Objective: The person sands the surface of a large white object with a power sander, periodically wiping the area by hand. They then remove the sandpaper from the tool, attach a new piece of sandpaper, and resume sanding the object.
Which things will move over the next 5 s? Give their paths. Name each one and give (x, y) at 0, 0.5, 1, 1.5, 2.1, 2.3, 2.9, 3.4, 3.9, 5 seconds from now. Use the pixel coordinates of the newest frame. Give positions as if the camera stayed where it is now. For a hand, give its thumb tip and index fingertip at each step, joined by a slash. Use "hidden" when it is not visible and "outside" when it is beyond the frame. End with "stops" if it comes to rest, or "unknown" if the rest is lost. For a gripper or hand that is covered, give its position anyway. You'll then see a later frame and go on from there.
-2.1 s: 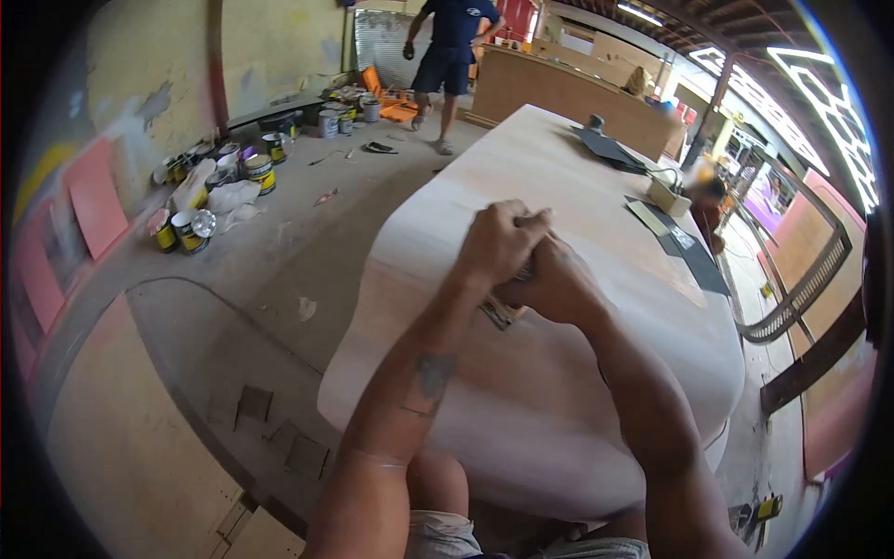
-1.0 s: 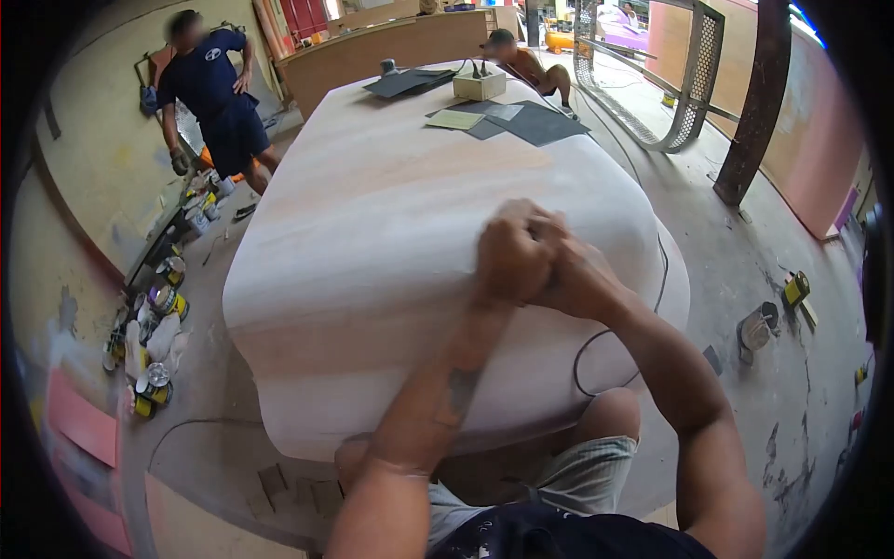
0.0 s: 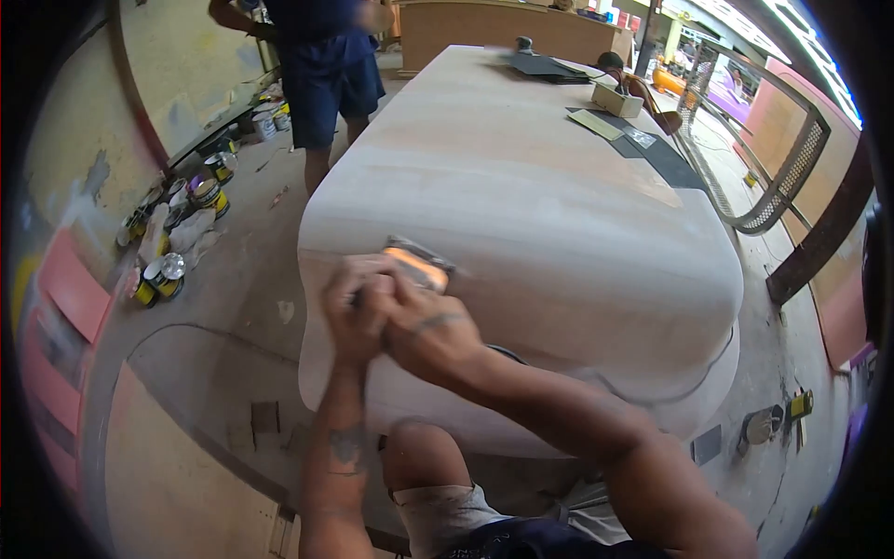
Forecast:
orange and gray power sander: (411, 271) (394, 262) (667, 319) (541, 289) (333, 241) (438, 262) (726, 315) (665, 307) (382, 280) (673, 327)
left hand: (380, 278)/(386, 268) (357, 270)/(368, 260) (715, 350)/(704, 334) (577, 303)/(565, 292) (291, 232)/(299, 228) (393, 254)/(404, 259) (760, 348)/(752, 336) (716, 344)/(699, 329) (358, 289)/(361, 283) (712, 356)/(706, 346)
right hand: (390, 324)/(381, 282) (373, 315)/(358, 267) (656, 367)/(677, 328) (531, 345)/(541, 294) (300, 284)/(285, 242) (408, 309)/(399, 257) (711, 360)/(732, 333) (651, 358)/(675, 323) (372, 333)/(358, 292) (662, 374)/(678, 344)

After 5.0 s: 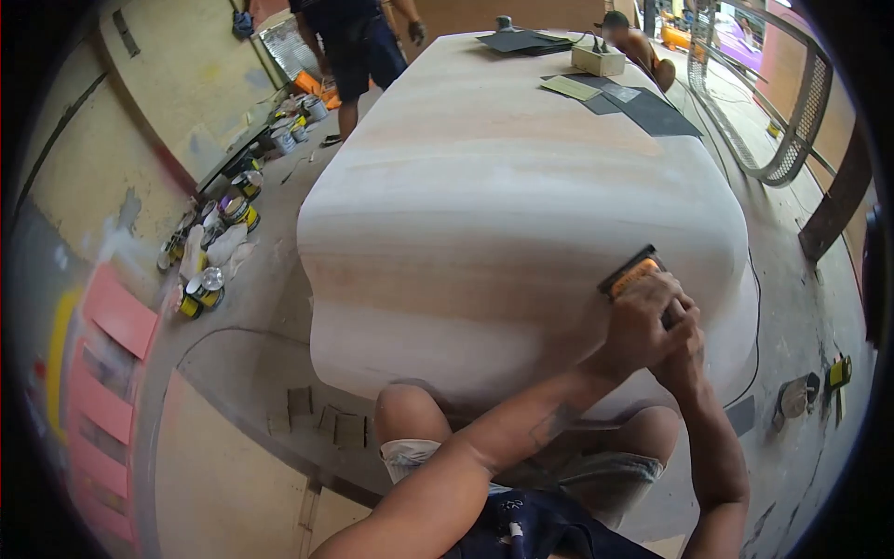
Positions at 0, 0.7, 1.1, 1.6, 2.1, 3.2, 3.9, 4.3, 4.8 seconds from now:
orange and gray power sander: (638, 279) (384, 252) (409, 260) (549, 270) (380, 259) (375, 265) (434, 268) (337, 276) (306, 266)
left hand: (685, 309)/(677, 298) (345, 261)/(359, 257) (379, 267)/(391, 269) (563, 285)/(561, 281) (355, 272)/(361, 274) (353, 281)/(357, 281) (440, 285)/(432, 285) (332, 278)/(317, 288) (315, 274)/(276, 258)
right hand: (637, 333)/(651, 298) (382, 296)/(363, 262) (424, 320)/(408, 259) (551, 343)/(566, 275) (390, 310)/(375, 256) (390, 316)/(372, 264) (457, 332)/(448, 265) (346, 324)/(349, 277) (449, 275)/(441, 219)

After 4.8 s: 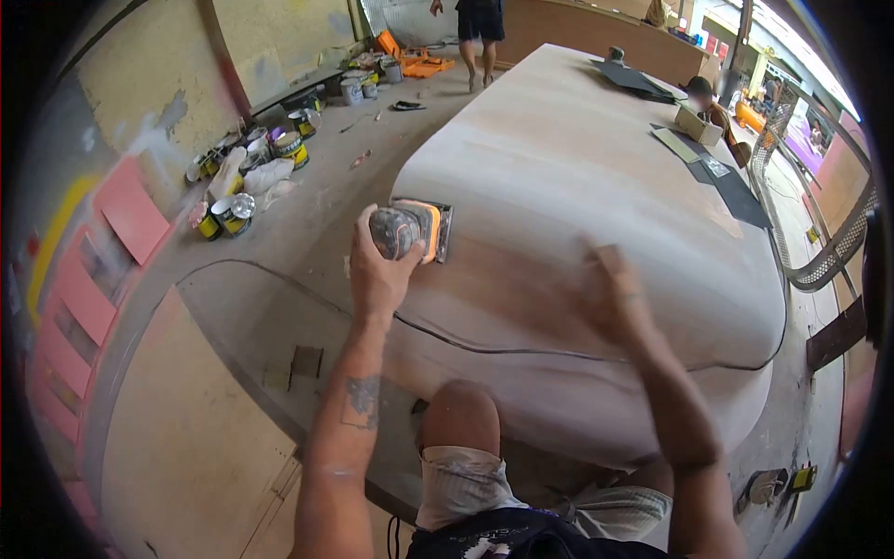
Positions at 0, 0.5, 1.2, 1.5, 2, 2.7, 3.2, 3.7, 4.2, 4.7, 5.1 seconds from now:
orange and gray power sander: (411, 232) (402, 275) (469, 256) (597, 286) (611, 303) (619, 302) (523, 262) (612, 306) (502, 261) (634, 325) (536, 290)
left hand: (419, 245)/(376, 211) (408, 288)/(372, 252) (476, 283)/(438, 240) (598, 316)/(584, 267) (625, 340)/(613, 304) (613, 340)/(608, 303) (527, 307)/(494, 276) (612, 345)/(605, 312) (510, 300)/(472, 271) (634, 366)/(630, 335) (543, 333)/(508, 308)
right hand: (569, 292)/(581, 236) (653, 272)/(676, 227) (649, 270)/(674, 226) (650, 287)/(674, 250) (609, 317)/(614, 300) (610, 319)/(614, 305) (494, 288)/(498, 272) (602, 323)/(608, 309) (469, 283)/(477, 269) (630, 356)/(638, 340) (511, 325)/(518, 306)

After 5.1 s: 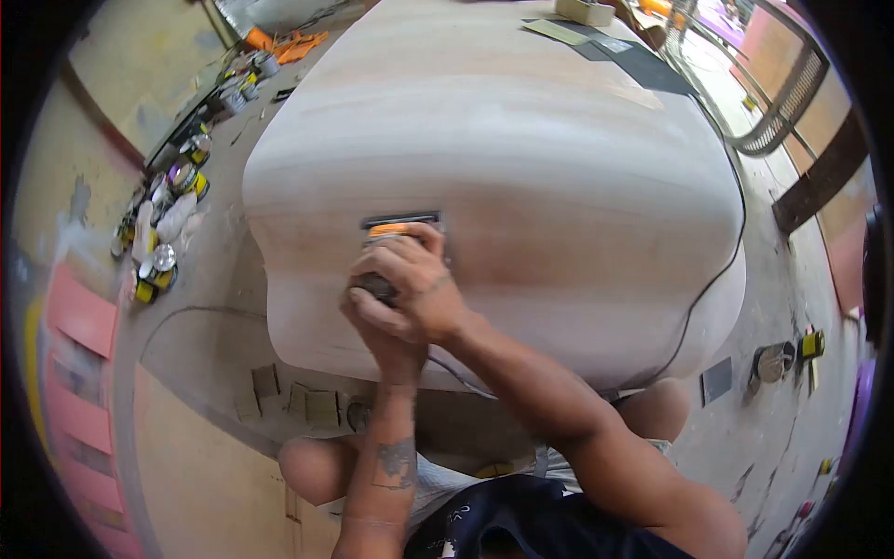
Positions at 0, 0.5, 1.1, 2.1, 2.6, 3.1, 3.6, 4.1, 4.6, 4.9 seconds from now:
orange and gray power sander: (393, 245) (588, 240) (393, 239) (660, 268) (647, 257) (668, 265) (711, 254) (686, 242) (637, 268) (628, 258)
left hand: (426, 288)/(375, 274) (604, 290)/(585, 246) (424, 281)/(370, 261) (640, 327)/(659, 271) (658, 494)/(627, 484) outside outside/(632, 473) (430, 213)/(406, 124) (428, 205)/(403, 124) (426, 207)/(399, 124)
right hand: (368, 297)/(368, 274) (595, 273)/(597, 250) (363, 289)/(364, 264) (652, 287)/(684, 271) (616, 276)/(663, 250) (662, 274)/(709, 257) (705, 263)/(736, 255) (676, 266)/(710, 243) (618, 298)/(649, 272) (598, 301)/(632, 266)

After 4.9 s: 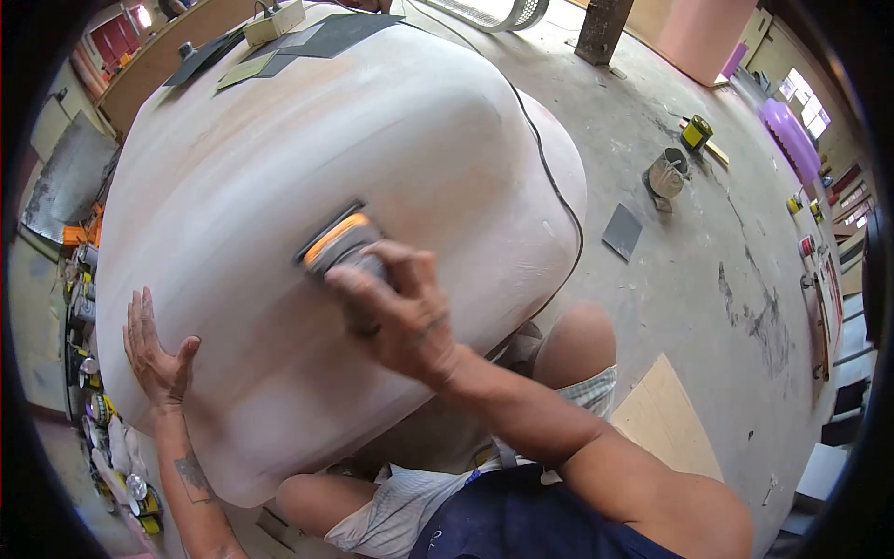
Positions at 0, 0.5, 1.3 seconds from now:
orange and gray power sander: (346, 259) (429, 222) (427, 201)
right hand: (359, 315)/(342, 270) (443, 255)/(447, 210) (445, 219)/(458, 177)

